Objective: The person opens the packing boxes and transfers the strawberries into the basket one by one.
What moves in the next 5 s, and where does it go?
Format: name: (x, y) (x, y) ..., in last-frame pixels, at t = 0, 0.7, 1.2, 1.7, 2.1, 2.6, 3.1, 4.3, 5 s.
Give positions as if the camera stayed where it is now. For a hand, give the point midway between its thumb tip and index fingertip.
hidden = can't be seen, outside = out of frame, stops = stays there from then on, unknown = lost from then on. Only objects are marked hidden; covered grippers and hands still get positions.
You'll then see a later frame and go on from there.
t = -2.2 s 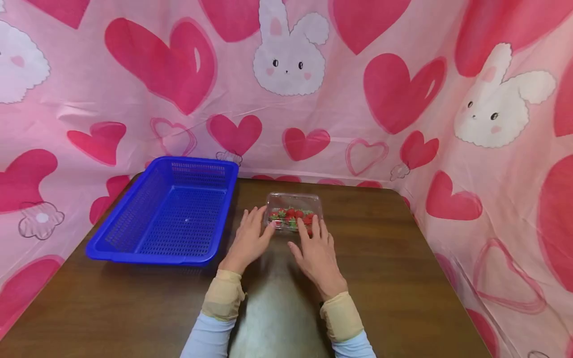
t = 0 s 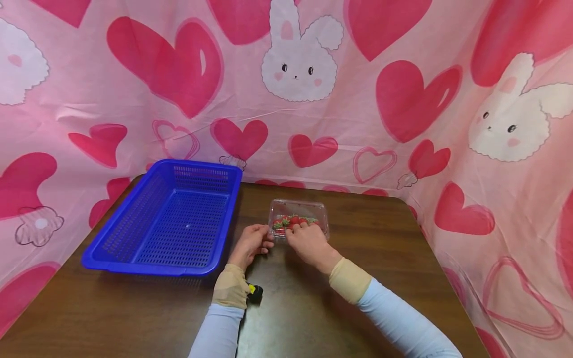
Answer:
right hand: (293, 240) (294, 240) (292, 241) (294, 238) (291, 238) (293, 230) (296, 217) (299, 178) (302, 169)

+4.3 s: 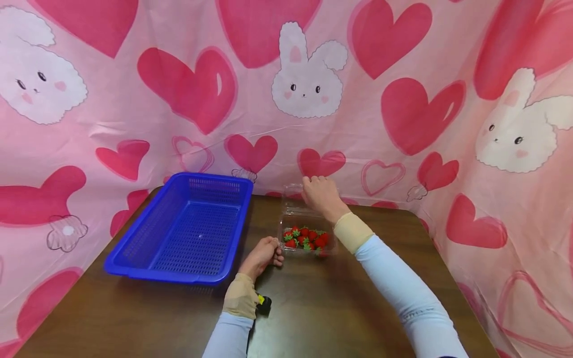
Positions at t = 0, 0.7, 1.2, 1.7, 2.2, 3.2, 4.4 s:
left hand: (279, 245) (278, 246) (277, 249) (272, 248) (258, 249) (126, 216) (133, 227)
right hand: (307, 189) (310, 180) (311, 180) (312, 183) (320, 195) (308, 226) (300, 236)

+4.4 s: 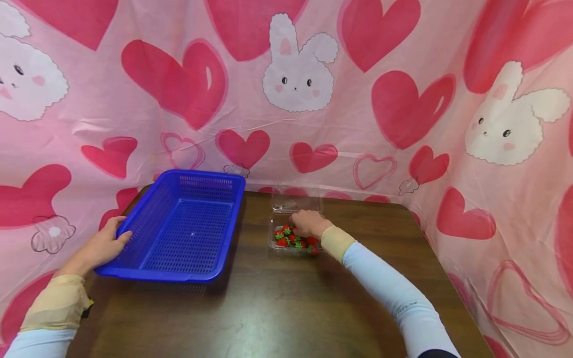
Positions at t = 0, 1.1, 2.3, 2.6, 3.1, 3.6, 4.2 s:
red strawberry: hidden (282, 192) (186, 184) (171, 193) (178, 208) (184, 223) (184, 223)
right hand: (294, 232) (282, 199) (184, 189) (170, 201) (174, 215) (171, 209) (190, 178)

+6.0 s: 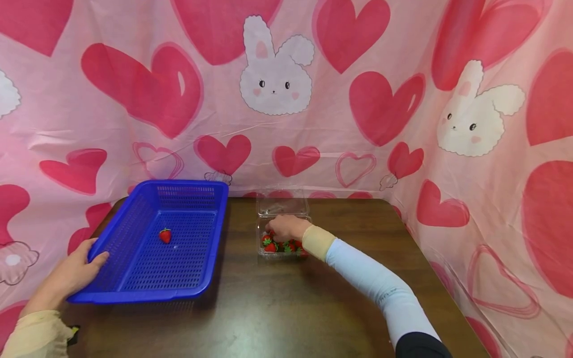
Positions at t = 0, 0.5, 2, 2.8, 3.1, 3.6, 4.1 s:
red strawberry: (271, 232) (272, 229) (215, 204) (187, 215) (183, 220) (178, 229) (179, 233)
right hand: (270, 238) (270, 234) (211, 211) (185, 221) (182, 227) (176, 235) (182, 234)

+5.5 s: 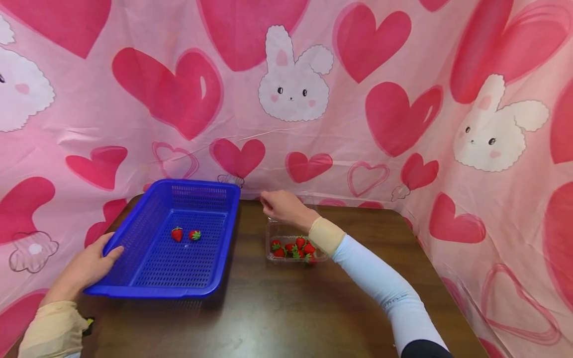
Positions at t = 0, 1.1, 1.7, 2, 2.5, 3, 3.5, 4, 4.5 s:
red strawberry: (276, 245) (275, 240) (275, 241) (279, 235) (284, 223) (274, 212) (253, 204) (225, 208) (210, 218)
right hand: (265, 207) (273, 246) (272, 248) (275, 241) (279, 228) (267, 216) (247, 209) (221, 214) (207, 223)

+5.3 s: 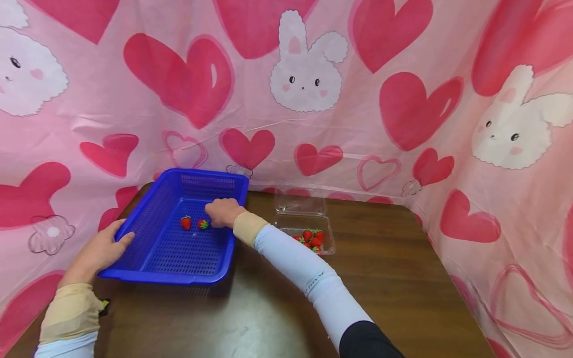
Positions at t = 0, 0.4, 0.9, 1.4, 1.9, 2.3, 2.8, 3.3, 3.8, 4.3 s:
right hand: (212, 222) (211, 225) (212, 225) (207, 213) (219, 188) (245, 183) (288, 202) (296, 232) (295, 242) (299, 240)

